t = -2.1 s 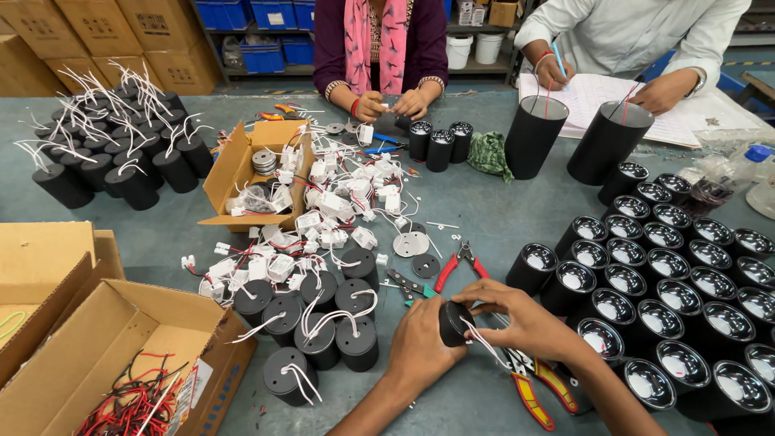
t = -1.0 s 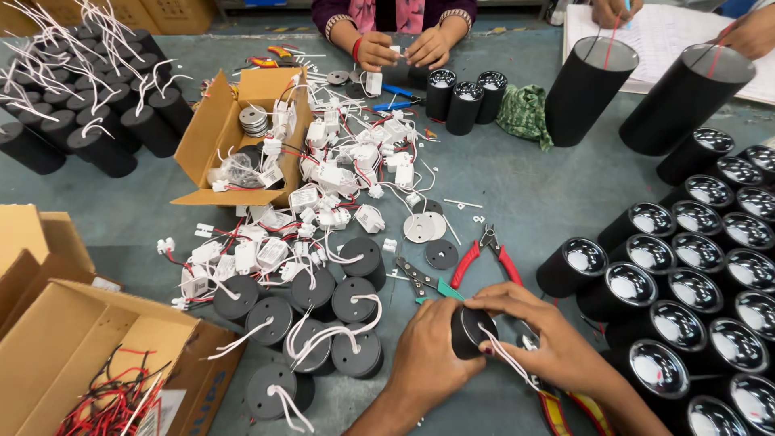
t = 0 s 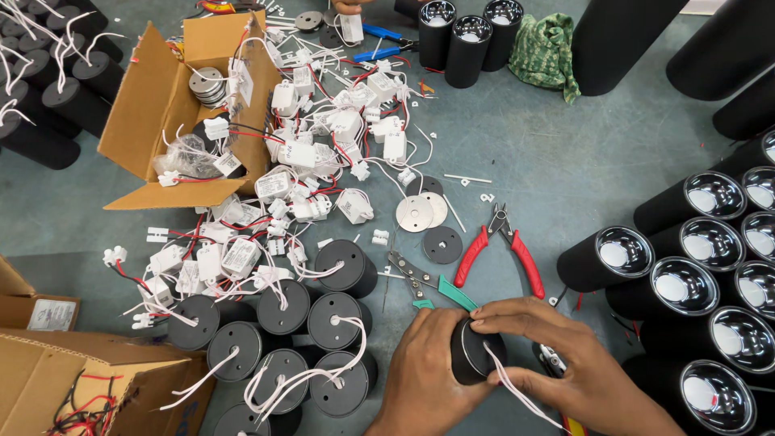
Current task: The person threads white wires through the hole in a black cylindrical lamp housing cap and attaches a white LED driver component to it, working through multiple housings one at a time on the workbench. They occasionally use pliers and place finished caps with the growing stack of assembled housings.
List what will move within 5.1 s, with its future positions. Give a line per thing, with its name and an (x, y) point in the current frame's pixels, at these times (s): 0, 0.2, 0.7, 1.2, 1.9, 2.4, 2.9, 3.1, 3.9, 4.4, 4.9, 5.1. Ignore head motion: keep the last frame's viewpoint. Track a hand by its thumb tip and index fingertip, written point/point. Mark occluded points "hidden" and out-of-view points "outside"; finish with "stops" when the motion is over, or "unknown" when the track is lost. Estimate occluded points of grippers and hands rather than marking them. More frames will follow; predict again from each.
left hand: (507, 379)/(468, 320) (499, 378)/(468, 320) (488, 362)/(464, 314) (487, 360)/(458, 308) (489, 368)/(467, 310) (494, 376)/(471, 316) (496, 377)/(472, 326) (495, 378)/(472, 329) (493, 380)/(475, 327) (491, 374)/(471, 324) stops
right hand: (501, 385)/(481, 332) (495, 383)/(479, 323) (476, 371)/(468, 314) (480, 365)/(467, 314) (499, 389)/(472, 330) (516, 386)/(478, 336) (512, 384)/(479, 332) (512, 384)/(478, 330) (496, 372)/(487, 319) (494, 371)/(485, 318) (496, 372)/(480, 319) (490, 364)/(484, 314)

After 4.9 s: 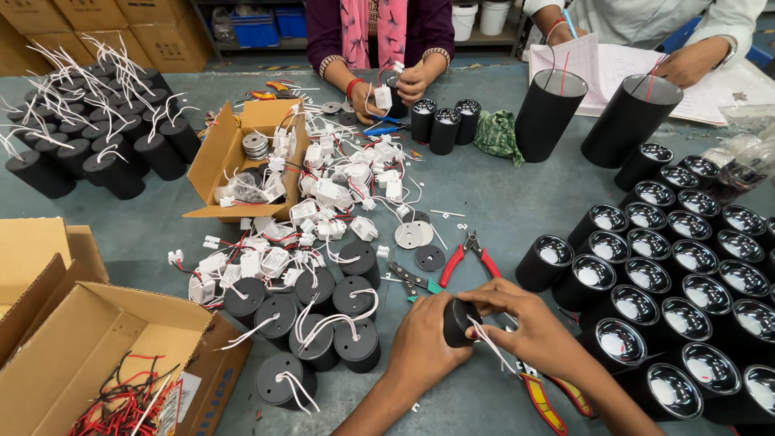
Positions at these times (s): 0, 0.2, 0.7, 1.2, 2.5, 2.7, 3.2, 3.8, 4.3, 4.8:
black cylindrical lamp housing with cap and white wires: (460, 323) (460, 323) (457, 322) (460, 325) (464, 332) (465, 335) (463, 359) (458, 332) (460, 355) (462, 360)
left hand: (469, 347)/(453, 308) (470, 347)/(453, 309) (469, 344)/(450, 303) (470, 351)/(454, 309) (482, 354)/(466, 321) (486, 363)/(473, 324) (481, 388)/(485, 363) (475, 353)/(455, 322) (474, 385)/(474, 352) (472, 396)/(477, 362)
right hand: (472, 335)/(459, 298) (467, 331)/(462, 297) (469, 335)/(457, 297) (478, 341)/(467, 305) (481, 344)/(459, 310) (486, 344)/(463, 313) (495, 363)/(466, 325) (476, 338)/(464, 312) (490, 363)/(467, 323) (496, 372)/(467, 327)

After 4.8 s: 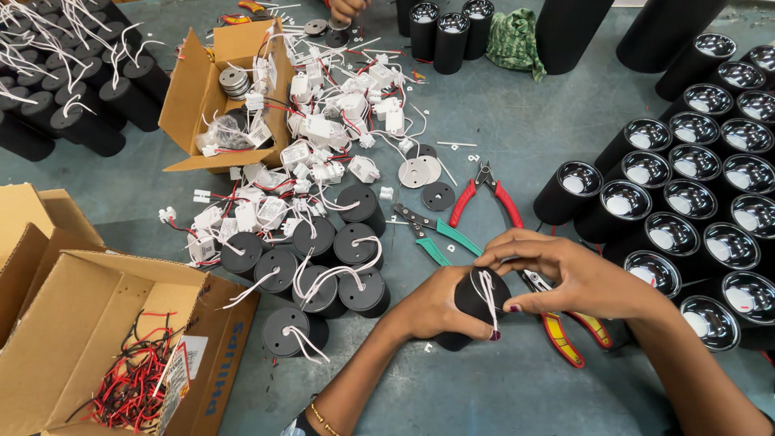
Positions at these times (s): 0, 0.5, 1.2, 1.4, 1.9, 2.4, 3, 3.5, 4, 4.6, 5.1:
right hand: (511, 315)/(480, 269) (513, 309)/(481, 270) (502, 302)/(473, 266) (513, 313)/(474, 272) (508, 313)/(484, 271) (511, 314)/(478, 269) (511, 313)/(478, 273) (511, 305)/(481, 270) (493, 296)/(481, 264) (508, 310)/(475, 269) (487, 293)/(489, 270)

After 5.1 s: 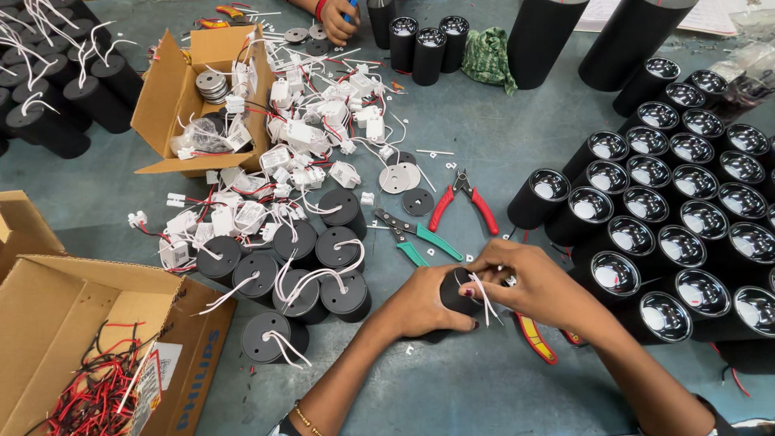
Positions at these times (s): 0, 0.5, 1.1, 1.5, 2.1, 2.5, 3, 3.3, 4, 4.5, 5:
left hand: (469, 328)/(469, 294) (473, 331)/(477, 286) (474, 315)/(472, 279) (477, 317)/(474, 276) (480, 317)/(471, 285) (479, 322)/(472, 284) (479, 323)/(473, 285) (477, 323)/(470, 290) (472, 326)/(470, 290) (471, 325)/(469, 291) (473, 334)/(474, 296)
right hand: (466, 294)/(468, 272) (487, 303)/(458, 270) (475, 301)/(461, 267) (494, 294)/(464, 267) (488, 284)/(477, 257) (488, 290)/(473, 261) (494, 294)/(472, 263) (487, 287)/(483, 272) (497, 306)/(458, 272) (491, 304)/(461, 270) (496, 312)/(464, 274)

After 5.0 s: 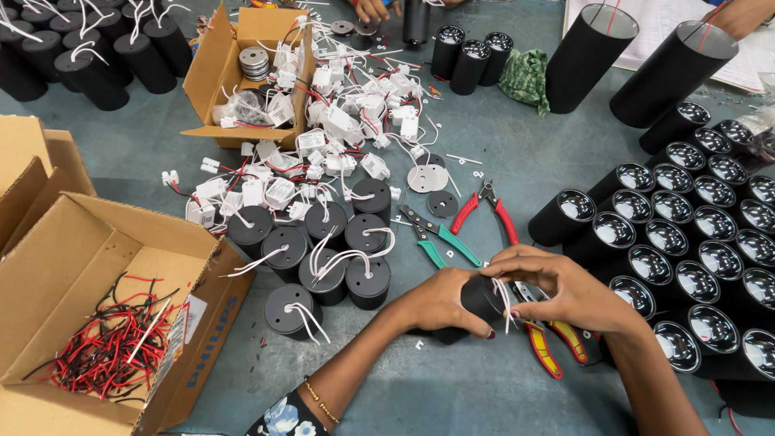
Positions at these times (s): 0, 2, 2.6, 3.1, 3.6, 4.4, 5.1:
black cylindrical lamp housing with cap and white wires: (476, 302) (456, 307) (470, 300) (487, 292) stops
left hand: (485, 338)/(488, 302) (509, 294)/(517, 260) unknown

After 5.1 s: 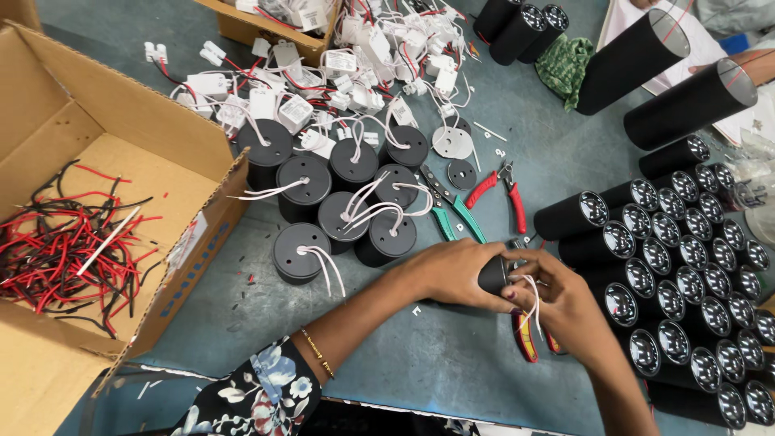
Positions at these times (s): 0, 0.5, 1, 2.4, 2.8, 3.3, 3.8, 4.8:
left hand: (508, 314)/(498, 264) (500, 317)/(497, 270) (505, 320)/(498, 251) (502, 322)/(505, 248) stops
right hand: (509, 293)/(506, 260) (518, 301)/(509, 263) (513, 290)/(511, 265) (519, 305)/(510, 264) (520, 295)/(512, 278) (514, 291)/(510, 262) (518, 280)/(514, 278) (514, 285)/(508, 268)

